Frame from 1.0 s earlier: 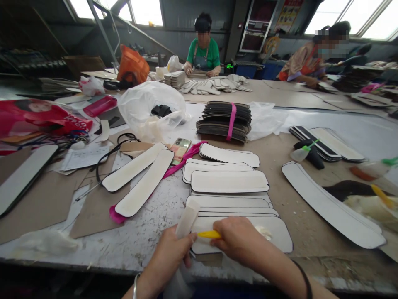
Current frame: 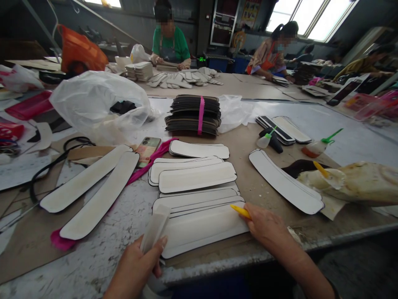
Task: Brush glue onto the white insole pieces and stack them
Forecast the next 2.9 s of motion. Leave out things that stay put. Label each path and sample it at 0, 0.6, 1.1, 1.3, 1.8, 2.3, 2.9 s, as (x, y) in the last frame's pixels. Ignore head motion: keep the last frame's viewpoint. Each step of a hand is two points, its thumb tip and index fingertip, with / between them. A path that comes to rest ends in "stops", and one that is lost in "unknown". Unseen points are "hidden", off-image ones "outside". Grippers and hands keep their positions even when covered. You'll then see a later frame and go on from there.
yellow-handled glue brush: (244, 213) (262, 214) (268, 217) (270, 221) (259, 223) (266, 224) (262, 216)
bunch of thin white strips: (153, 235) (154, 235) (133, 247) (127, 247) (126, 252) (120, 249) (121, 244)
white insole piece with black edge: (204, 227) (204, 227) (208, 231) (204, 232) (195, 237) (196, 241) (198, 232)
thin translucent white strip: (204, 225) (206, 226) (210, 228) (207, 229) (197, 234) (198, 238) (202, 229)
left hand: (169, 235)/(160, 254) (168, 236)/(161, 254) (152, 240)/(151, 247) (148, 241)/(149, 245) (149, 245)/(130, 281) (146, 245)/(139, 257) (138, 237)/(125, 274)
right hand: (250, 214)/(247, 218) (255, 209)/(258, 220) (245, 216)/(253, 223) (247, 219)/(254, 231) (240, 220)/(246, 230) (242, 221)/(237, 219) (237, 215)/(239, 216)

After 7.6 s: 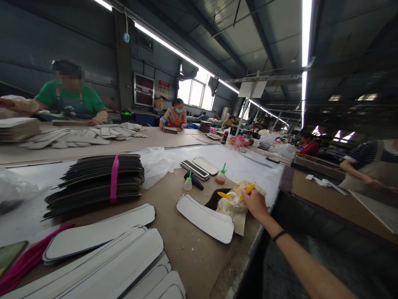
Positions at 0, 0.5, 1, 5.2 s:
yellow-handled glue brush: (248, 191) (259, 200) (198, 288) outside
right hand: (240, 189)/(242, 186) (254, 194)/(254, 194) (192, 283)/(192, 279) outside

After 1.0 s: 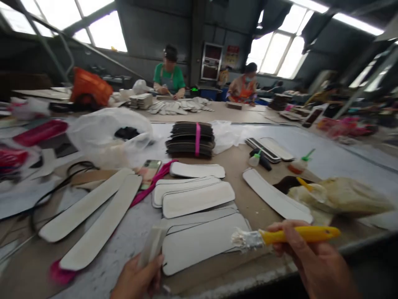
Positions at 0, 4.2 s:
yellow-handled glue brush: (286, 236) (244, 221)
right hand: (283, 228)/(275, 228) (225, 226)/(227, 226)

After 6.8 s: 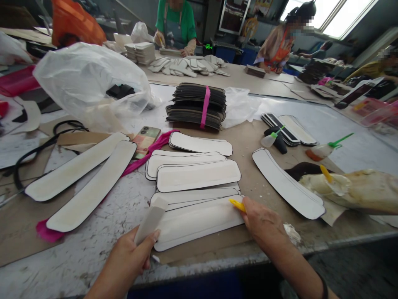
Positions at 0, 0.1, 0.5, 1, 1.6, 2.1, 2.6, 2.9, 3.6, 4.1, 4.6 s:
yellow-handled glue brush: (241, 207) (243, 208) (260, 210) (265, 220) (268, 231) (260, 171) (258, 224) (232, 240) (205, 247) (268, 241) (259, 271)
bunch of thin white strips: (148, 227) (149, 227) (138, 230) (126, 241) (113, 245) (124, 181) (147, 228) (146, 235) (142, 245) stops
white insole piece with black edge: (199, 223) (199, 223) (199, 223) (200, 234) (197, 240) (201, 181) (197, 185) stops
thin translucent white strip: (199, 221) (200, 221) (198, 224) (200, 232) (198, 239) (201, 180) hidden hidden hidden hidden hidden
left hand: (162, 229)/(154, 239) (162, 229)/(154, 241) (156, 232)/(137, 263) (145, 241)/(127, 275) (138, 243)/(131, 253) (142, 186)/(134, 198) (159, 229)/(151, 243) (160, 241)/(148, 259) (157, 252)/(146, 278) (159, 251)/(147, 276) (161, 253)/(147, 283)
right hand: (245, 208)/(245, 212) (245, 207)/(247, 212) (254, 207)/(258, 217) (243, 215)/(251, 226) (250, 225)/(255, 234) (244, 170)/(252, 186) (263, 203)/(243, 205) (243, 226)/(226, 227) (201, 238)/(203, 241) (261, 232)/(260, 234) (244, 258)/(241, 251)

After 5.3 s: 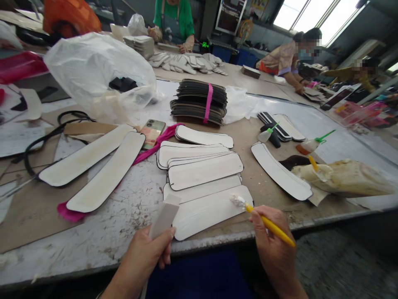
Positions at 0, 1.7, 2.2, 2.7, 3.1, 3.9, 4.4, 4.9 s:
yellow-handled glue brush: (262, 220) (230, 221) (240, 215) (249, 210) (206, 212) (193, 209) (248, 198) (243, 197)
bunch of thin white strips: (163, 221) hidden hidden (150, 219) (152, 222) (163, 215) (160, 215) (164, 217)
thin translucent white strip: hidden (215, 204) (223, 212) (231, 220) (226, 233) (222, 224) (210, 210) (210, 210)
right hand: (254, 216)/(252, 214) (212, 211)/(208, 222) unknown

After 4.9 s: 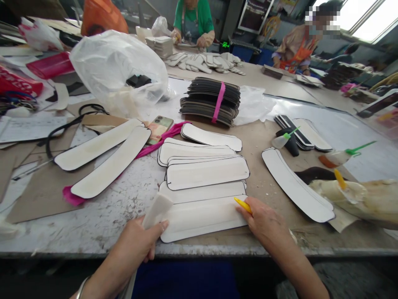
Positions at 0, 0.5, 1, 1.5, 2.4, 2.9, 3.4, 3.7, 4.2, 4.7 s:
yellow-handled glue brush: (246, 207) (268, 207) (278, 215) (268, 220) (266, 225) (265, 219) (260, 221) (266, 227) (266, 196) (252, 167)
bunch of thin white strips: (155, 215) (158, 212) (141, 214) (132, 220) (137, 215) (125, 215) (125, 215) (125, 213) (134, 193) (160, 167)
white insole piece with black edge: (205, 218) (205, 218) (211, 220) (199, 227) (201, 222) (201, 220) (194, 220) (194, 222) (201, 200) (203, 171)
thin translucent white strip: (205, 216) (208, 218) (213, 218) (202, 224) (203, 219) (205, 217) (197, 217) (195, 221) (202, 200) (203, 173)
left hand: (169, 218)/(159, 234) (169, 217)/(161, 230) (160, 219)/(140, 246) (153, 222)/(126, 255) (155, 219)/(129, 256) (146, 213)/(127, 239) (145, 215)/(126, 242) (147, 215)/(119, 242) (154, 196)/(130, 221) (172, 171)/(161, 180)
right hand: (240, 206)/(246, 212) (259, 205)/(263, 211) (252, 211)/(261, 221) (250, 213)/(258, 229) (244, 217)/(245, 228) (242, 214)/(251, 233) (240, 216)/(247, 231) (246, 218)/(246, 230) (248, 190)/(251, 206) (239, 171)/(247, 173)

